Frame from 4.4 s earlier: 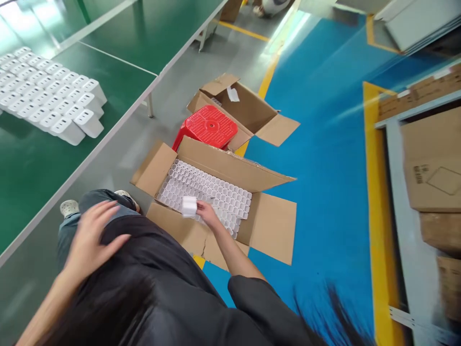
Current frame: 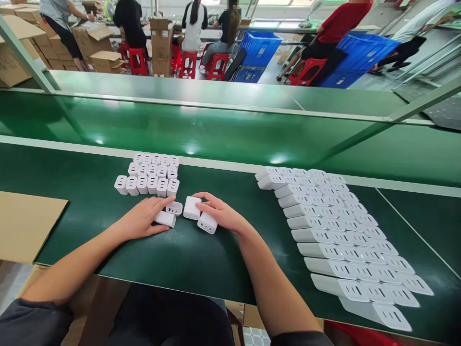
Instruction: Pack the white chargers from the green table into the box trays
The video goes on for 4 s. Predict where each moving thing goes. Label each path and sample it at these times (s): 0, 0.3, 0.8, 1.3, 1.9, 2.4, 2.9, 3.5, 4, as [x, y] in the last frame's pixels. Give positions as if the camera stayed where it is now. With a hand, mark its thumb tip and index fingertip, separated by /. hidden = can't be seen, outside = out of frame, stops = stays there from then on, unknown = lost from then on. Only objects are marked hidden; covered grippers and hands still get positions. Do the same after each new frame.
white charger: [165, 219] [159, 216] [148, 212] [141, 208] stops
white charger: [174, 208] [173, 205] [173, 205] [173, 205] [173, 205] [173, 205] [180, 206] [167, 221] [160, 217]
white charger: [192, 208] [192, 208] [174, 250] [169, 240] [147, 222] [142, 215] hidden hidden [135, 209]
white charger: [207, 223] [207, 222] [196, 255] [190, 247] [190, 230] [156, 229] [151, 217] [149, 212] [146, 213]
left hand: [167, 226]/[175, 199] [159, 224]/[160, 211] [152, 223]/[161, 205] [169, 241]/[176, 232] [149, 226]/[154, 213] [154, 216]/[159, 197] [158, 222]/[165, 206] [158, 220]/[161, 202] [136, 211]/[141, 198]
right hand: [194, 203]/[190, 200] [194, 202]/[189, 199] [174, 240]/[168, 233] [171, 223]/[169, 226] [188, 241]/[177, 221] [165, 235]/[159, 227] [178, 212]/[182, 200] [174, 225]/[158, 227] [166, 232]/[152, 225]

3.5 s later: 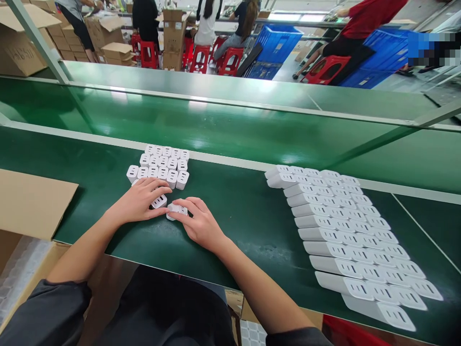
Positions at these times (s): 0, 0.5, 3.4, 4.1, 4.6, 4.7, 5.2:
white charger: [176, 210] [170, 206] hidden [171, 195] stops
white charger: hidden [151, 194] hidden [162, 184] stops
row of white chargers: hidden hidden outside [222, 334] [157, 215] stops
left hand: [169, 208]/[171, 192] [147, 199]/[152, 187] [269, 314]/[295, 303] [197, 342]/[205, 292] [147, 222]/[148, 202] [146, 218]/[148, 201] [148, 220]/[151, 200]
right hand: [183, 215]/[168, 215] [175, 220]/[162, 214] outside [235, 338]/[191, 269] [168, 220]/[168, 212] [167, 220]/[167, 209] [165, 215]/[162, 205]

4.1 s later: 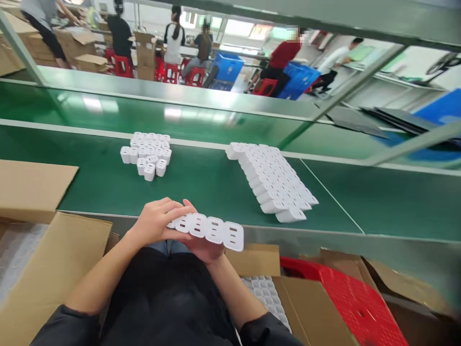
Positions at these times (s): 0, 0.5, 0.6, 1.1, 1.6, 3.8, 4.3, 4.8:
row of white chargers: [205, 229] [151, 179] [152, 179] [149, 179] [145, 177] hidden hidden hidden
left hand: [190, 238]/[192, 212] [144, 186]/[142, 174] [142, 185]/[142, 174] [144, 186]/[145, 171] [143, 183]/[142, 168] unknown
right hand: [212, 222]/[181, 206] [161, 178]/[160, 177] [161, 179]/[159, 175] [159, 177]/[155, 174] [170, 186]/[174, 166] [262, 292]/[268, 301] [258, 276]/[271, 297] [331, 324]/[297, 293]

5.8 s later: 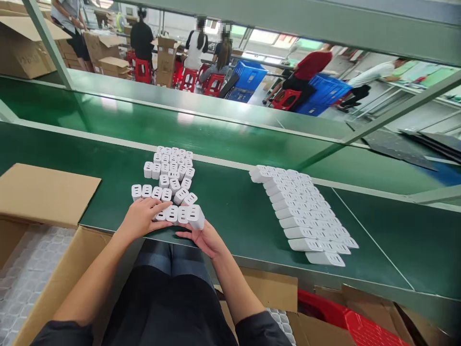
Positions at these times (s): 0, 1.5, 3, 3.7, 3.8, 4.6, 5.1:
white charger: [196, 217] [204, 217] [201, 218] [195, 225] [194, 224] [194, 220] [212, 220]
white charger: [184, 214] [180, 216] [183, 219] hidden hidden hidden [202, 221]
white charger: [161, 214] hidden hidden [169, 205] [169, 205] hidden hidden
left hand: [170, 221]/[170, 204] [180, 220]/[186, 203] [187, 227]/[190, 211] [198, 236]/[194, 209] [197, 231]/[195, 207] [189, 228]/[205, 209] [176, 213]/[177, 199]
right hand: [192, 217]/[183, 207] [208, 216]/[200, 205] [208, 221]/[201, 211] [203, 225]/[195, 219] [201, 226]/[194, 218] [191, 232]/[198, 207] [198, 224]/[210, 205]

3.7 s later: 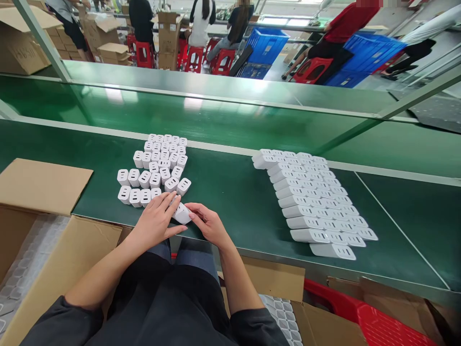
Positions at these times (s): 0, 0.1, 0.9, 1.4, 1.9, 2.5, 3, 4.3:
white charger: [182, 213] [181, 213] [181, 209] [201, 208] stops
white charger: hidden hidden hidden [160, 195] [173, 207] [180, 210] stops
white charger: [156, 194] [156, 194] hidden hidden hidden hidden [146, 197] [163, 205]
white charger: [135, 197] [135, 197] [135, 197] [135, 197] [135, 197] [135, 197] [136, 198] [154, 214]
left hand: [184, 224]/[181, 197] [184, 219]/[182, 196] [175, 216]/[189, 197] [162, 201]/[163, 188] [178, 214]/[178, 194] [162, 207]/[177, 194] [149, 202]/[141, 187] [151, 219]/[177, 197]
right hand: [189, 213]/[183, 207] [188, 214]/[182, 206] [178, 221]/[184, 196] [186, 212]/[198, 193] [184, 215]/[192, 198] [185, 217]/[189, 201] stops

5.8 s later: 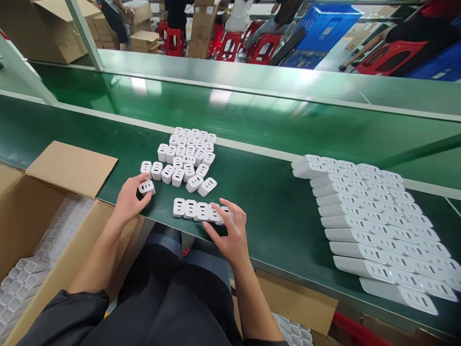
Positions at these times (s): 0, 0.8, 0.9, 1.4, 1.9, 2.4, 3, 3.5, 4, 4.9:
white charger: [225, 215] [225, 213] [225, 213] [229, 214] [230, 215] [242, 214] [253, 215] [253, 215] hidden hidden
white charger: [202, 211] [202, 211] [202, 211] [202, 211] [202, 211] [202, 211] [205, 213] [273, 238] [260, 221] [315, 184]
white charger: [146, 187] [166, 202] [168, 202] [170, 201] [171, 202] [170, 202] stops
left hand: [149, 191]/[150, 175] [168, 210]/[169, 182] [171, 212]/[172, 182] [184, 217]/[184, 181] [184, 217]/[187, 185] [183, 217]/[185, 187] [183, 221]/[183, 187] [183, 220]/[183, 187] [181, 216]/[180, 186] [183, 216]/[184, 190]
right hand: [206, 219]/[210, 204] [207, 220]/[210, 204] [206, 219]/[210, 203] [223, 229]/[232, 201] [224, 227]/[233, 201] [237, 220]/[244, 204] [205, 219]/[207, 204] [266, 238]/[291, 222] [254, 214]/[255, 203] [217, 223]/[216, 199]

